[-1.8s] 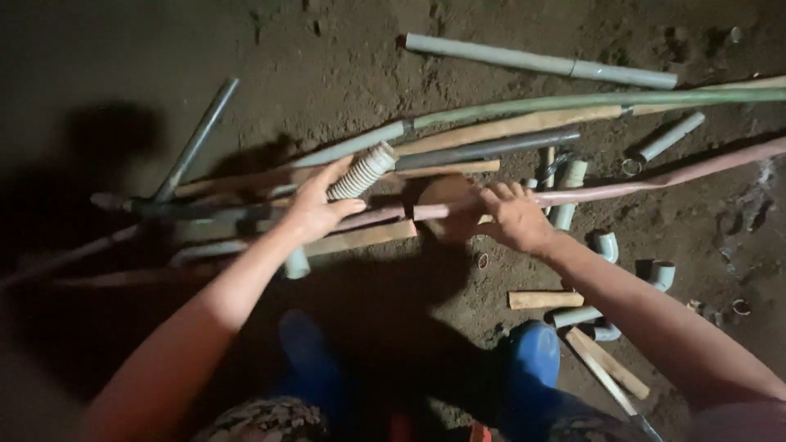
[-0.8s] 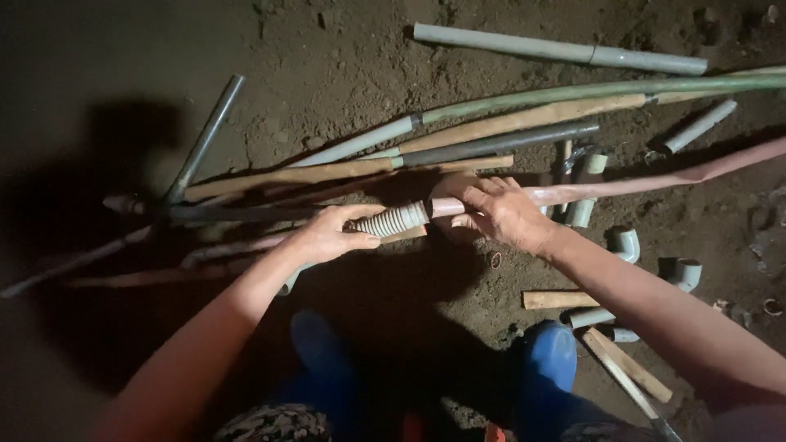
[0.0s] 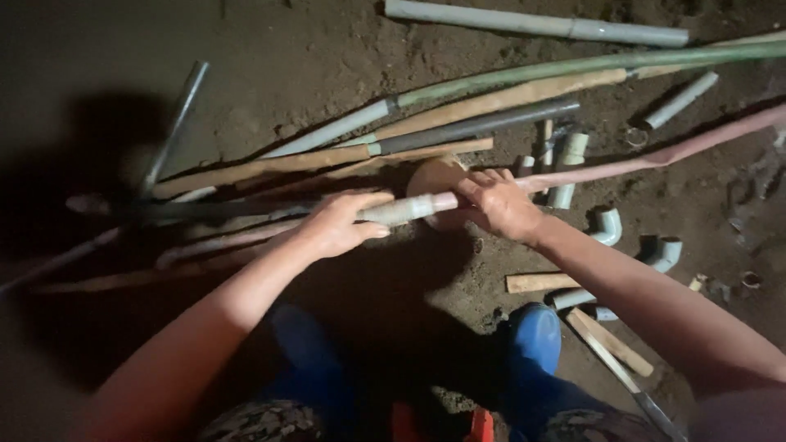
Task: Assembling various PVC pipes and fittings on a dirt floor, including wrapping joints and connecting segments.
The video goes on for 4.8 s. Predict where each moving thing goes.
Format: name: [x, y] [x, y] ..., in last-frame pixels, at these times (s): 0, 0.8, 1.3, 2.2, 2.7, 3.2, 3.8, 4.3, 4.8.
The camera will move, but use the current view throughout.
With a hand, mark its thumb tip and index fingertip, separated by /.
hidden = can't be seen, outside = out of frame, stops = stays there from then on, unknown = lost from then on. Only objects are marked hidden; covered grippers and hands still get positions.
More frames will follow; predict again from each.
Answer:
grey ribbed pipe with elbow: [362, 219] [333, 253] stops
left hand: [390, 230]/[392, 196] [327, 248]/[321, 224] [337, 250]/[330, 227] [334, 245]/[327, 222] [337, 249]/[331, 224] [335, 250]/[332, 225] [333, 251]/[328, 225] stops
right hand: [461, 217]/[460, 195] [548, 205]/[581, 197] [624, 208]/[639, 204] [671, 239]/[681, 240] [678, 246]/[694, 257] [659, 241]/[681, 257] [660, 245]/[677, 256] [662, 254]/[678, 250] [627, 275]/[643, 272]

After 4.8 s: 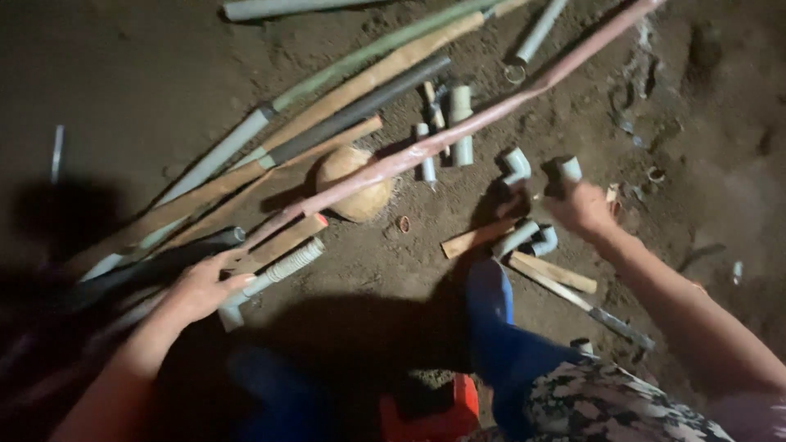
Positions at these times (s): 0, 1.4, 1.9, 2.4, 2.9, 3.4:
short flat tan piece: [476, 238] [476, 238] [476, 238] [473, 235] [488, 211] [486, 219]
short grey PVC pipe: [516, 238] [519, 240] [517, 236] [541, 164] stops
left hand: [254, 275]/[243, 254] [254, 279]/[237, 258] [258, 279]/[239, 259] [254, 281]/[238, 260] [248, 268]/[236, 244] outside
right hand: [544, 204]/[559, 196] [536, 247]/[538, 231] [527, 241]/[529, 225] [494, 236]/[490, 223] [524, 207]/[536, 189] outside

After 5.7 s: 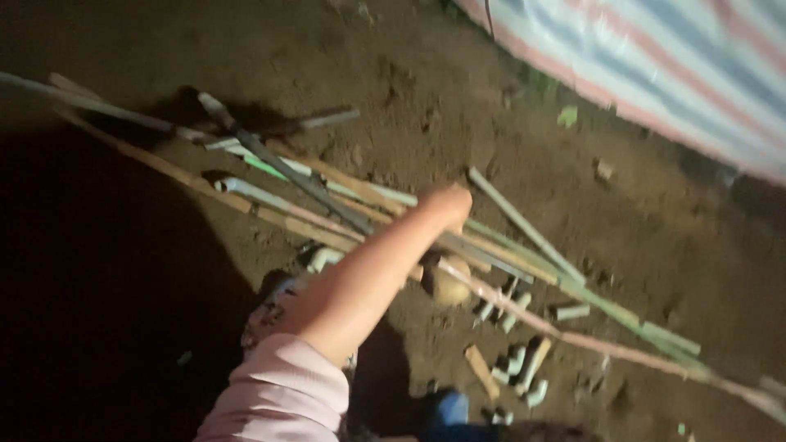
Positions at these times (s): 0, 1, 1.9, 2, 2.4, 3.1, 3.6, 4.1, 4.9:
long flat tan hose: [252, 209] [252, 209] [248, 206] [248, 207] [247, 211] [339, 187] [364, 148] [342, 129] [365, 144]
black tape strip: [253, 209] [253, 209] [251, 204] [251, 204] [251, 209] [353, 190] [382, 155] [359, 135] [381, 150]
left hand: [454, 230]/[453, 214] [393, 277]/[385, 271] [376, 265]/[363, 262] [377, 265]/[363, 262] [370, 270]/[355, 260] [420, 230]/[427, 209] [455, 233]/[475, 217] [435, 219]/[441, 206] [455, 229]/[459, 225]

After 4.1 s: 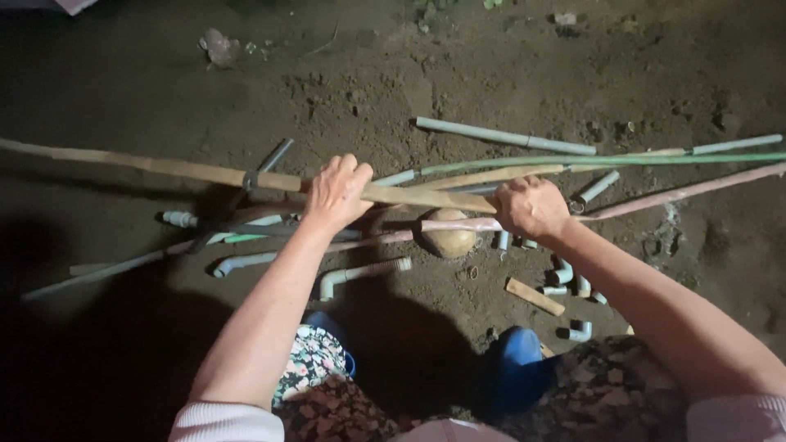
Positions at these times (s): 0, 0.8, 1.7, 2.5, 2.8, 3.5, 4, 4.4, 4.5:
long flat tan hose: [248, 179] [277, 177] [332, 207] [341, 149] [363, 144] [392, 134] [400, 136] [410, 136] [412, 136]
black tape strip: [249, 179] [280, 177] [334, 206] [359, 162] [369, 145] [402, 139] [409, 138] [421, 140] [423, 140]
left hand: [365, 200]/[359, 187] [393, 195]/[392, 190] [451, 208]/[445, 194] [379, 130]/[365, 131] [337, 134]/[326, 152] [385, 122]/[369, 112] [394, 127]/[376, 116] [409, 131]/[390, 116] [410, 131]/[392, 117]
right hand: [496, 204]/[504, 201] [470, 210]/[478, 206] [456, 210]/[462, 199] [471, 209]/[496, 202] [470, 204]/[492, 200] [454, 184]/[455, 151] [433, 165]/[438, 145] [427, 158]/[432, 143] [427, 156]/[431, 144]

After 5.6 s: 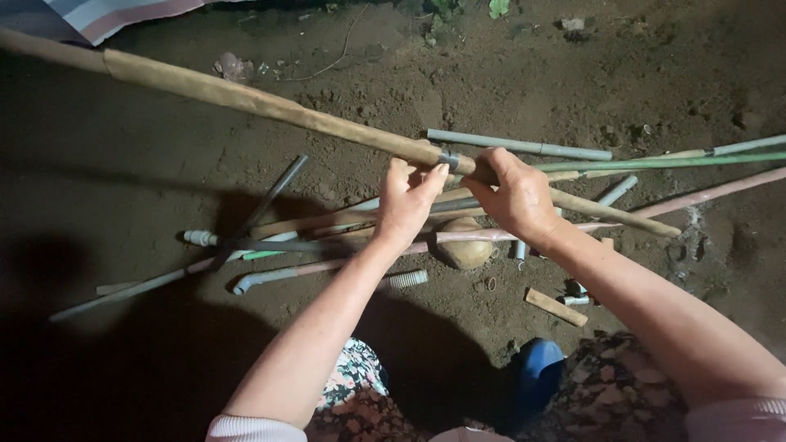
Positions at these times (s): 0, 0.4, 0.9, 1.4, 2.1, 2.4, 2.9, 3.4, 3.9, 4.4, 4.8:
long flat tan hose: [438, 157] [440, 159] [448, 172] [459, 158] [454, 156] [459, 157] [449, 169] [423, 197] [421, 180] [443, 187] [443, 191]
black tape strip: [448, 160] [450, 161] [459, 174] [468, 165] [463, 165] [470, 165] [460, 177] [433, 195] [429, 181] [453, 191] [453, 195]
left hand: [447, 167]/[434, 165] [448, 175]/[435, 175] [441, 179]/[442, 159] [465, 174]/[453, 169] [448, 180]/[438, 176] [450, 181]/[439, 176] [430, 168]/[428, 162] [417, 162]/[415, 156] [402, 165]/[400, 158] [424, 181]/[429, 178] [421, 171]/[421, 161]
right hand: [469, 182]/[481, 164] [475, 178]/[484, 166] [478, 187]/[482, 172] [470, 185]/[487, 179] [469, 201]/[487, 185] [478, 201]/[490, 188] [473, 214]/[475, 203] [459, 226]/[444, 199] [462, 206]/[465, 185] [464, 224]/[477, 202] [464, 232]/[469, 226]

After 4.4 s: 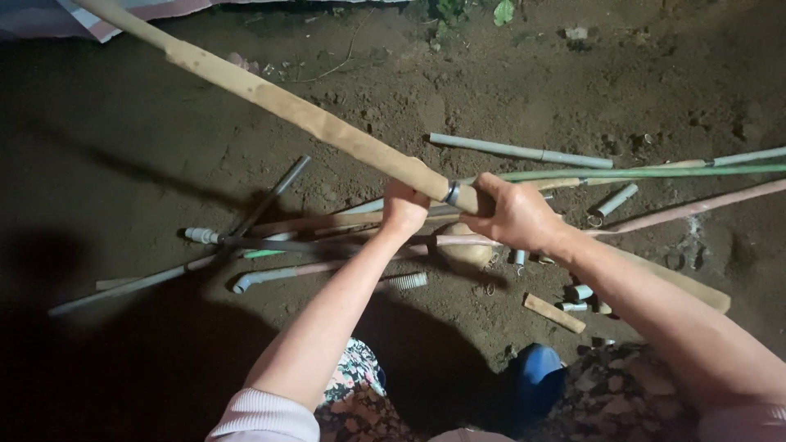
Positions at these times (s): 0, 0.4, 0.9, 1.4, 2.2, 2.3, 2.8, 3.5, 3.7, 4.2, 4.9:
long flat tan hose: [442, 188] [442, 191] [443, 178] [460, 167] [503, 140] [515, 134] [467, 165] [479, 149] [479, 171] [478, 162] [472, 167]
black tape strip: [452, 193] [452, 196] [454, 185] [460, 177] [479, 172] [490, 164] [474, 175] [462, 177] [463, 186] [463, 186] [448, 183]
left hand: [424, 182]/[429, 180] [421, 172]/[421, 162] [413, 183]/[407, 163] [424, 179]/[422, 170] [425, 207]/[427, 191] [408, 199]/[406, 183] [469, 192]/[461, 184] [446, 197]/[445, 185] [444, 202]/[444, 189] [445, 205]/[444, 194] [422, 198]/[426, 194]
right hand: [462, 224]/[476, 203] [462, 232]/[467, 226] [460, 206]/[473, 193] [471, 211]/[481, 189] [507, 184]/[527, 176] [515, 182]/[531, 178] [488, 202]/[500, 171] [488, 173]/[489, 175] [481, 204]/[492, 185] [489, 191]/[503, 168] [488, 196]/[488, 194]

